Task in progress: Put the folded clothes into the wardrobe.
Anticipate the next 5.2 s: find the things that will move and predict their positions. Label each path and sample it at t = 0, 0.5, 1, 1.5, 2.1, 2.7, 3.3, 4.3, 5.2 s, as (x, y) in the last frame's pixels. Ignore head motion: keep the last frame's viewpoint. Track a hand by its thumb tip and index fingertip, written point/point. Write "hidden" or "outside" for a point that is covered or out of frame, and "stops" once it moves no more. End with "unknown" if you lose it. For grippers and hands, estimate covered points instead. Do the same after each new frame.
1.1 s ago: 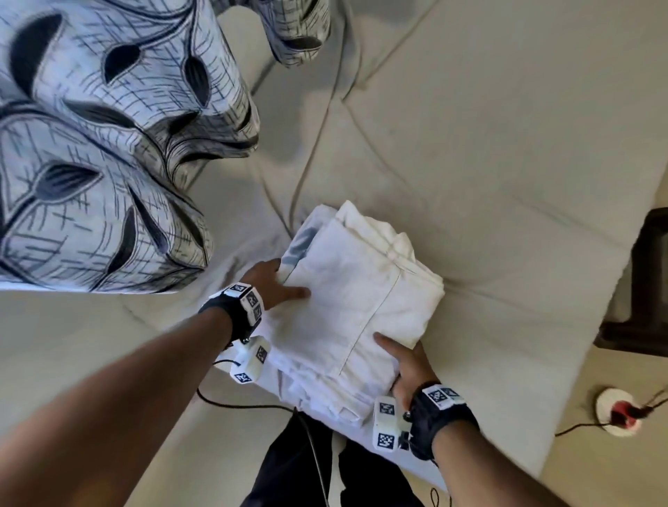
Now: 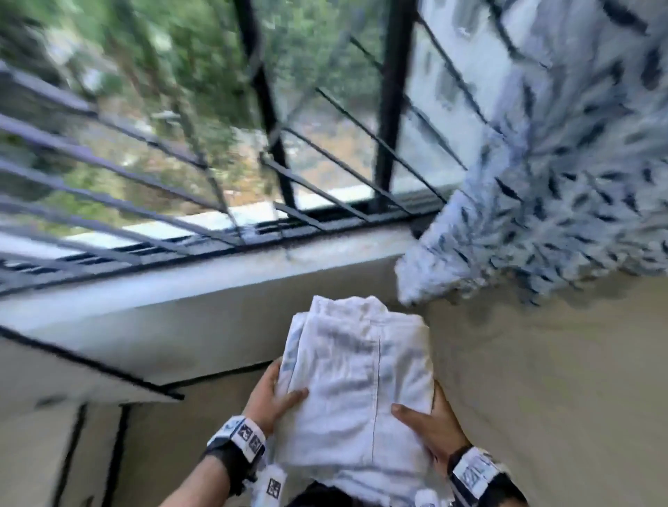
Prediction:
stack of folded white clothes: (357, 387) outside outside outside outside outside outside outside hidden
plain wardrobe door with black handle: (47, 376) (47, 376) (47, 376) (47, 376) (47, 376) (47, 376) (47, 376) outside outside
left hand: (311, 395)/(296, 362) outside outside outside outside outside outside unknown
right hand: (391, 411)/(407, 376) outside/(11, 379) outside outside outside outside outside outside unknown

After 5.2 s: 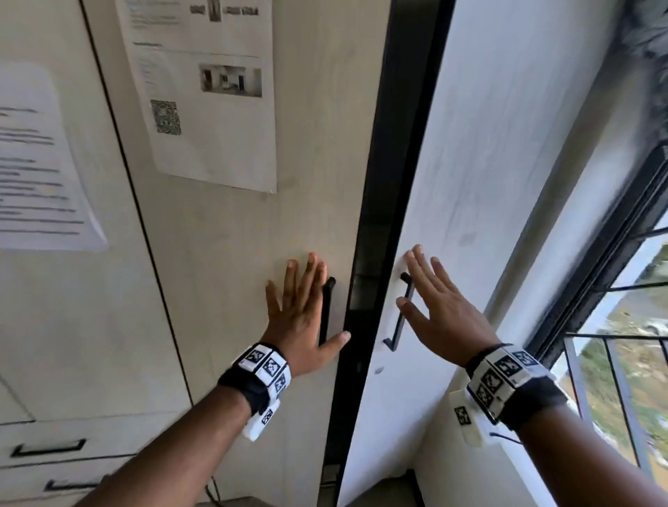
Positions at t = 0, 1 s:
plain wardrobe door with black handle: (470, 214) (440, 214)
left hand: (348, 332)/(316, 265) (360, 291)/(330, 229)
right hand: (402, 296)/(412, 249) (360, 249)/(370, 219)

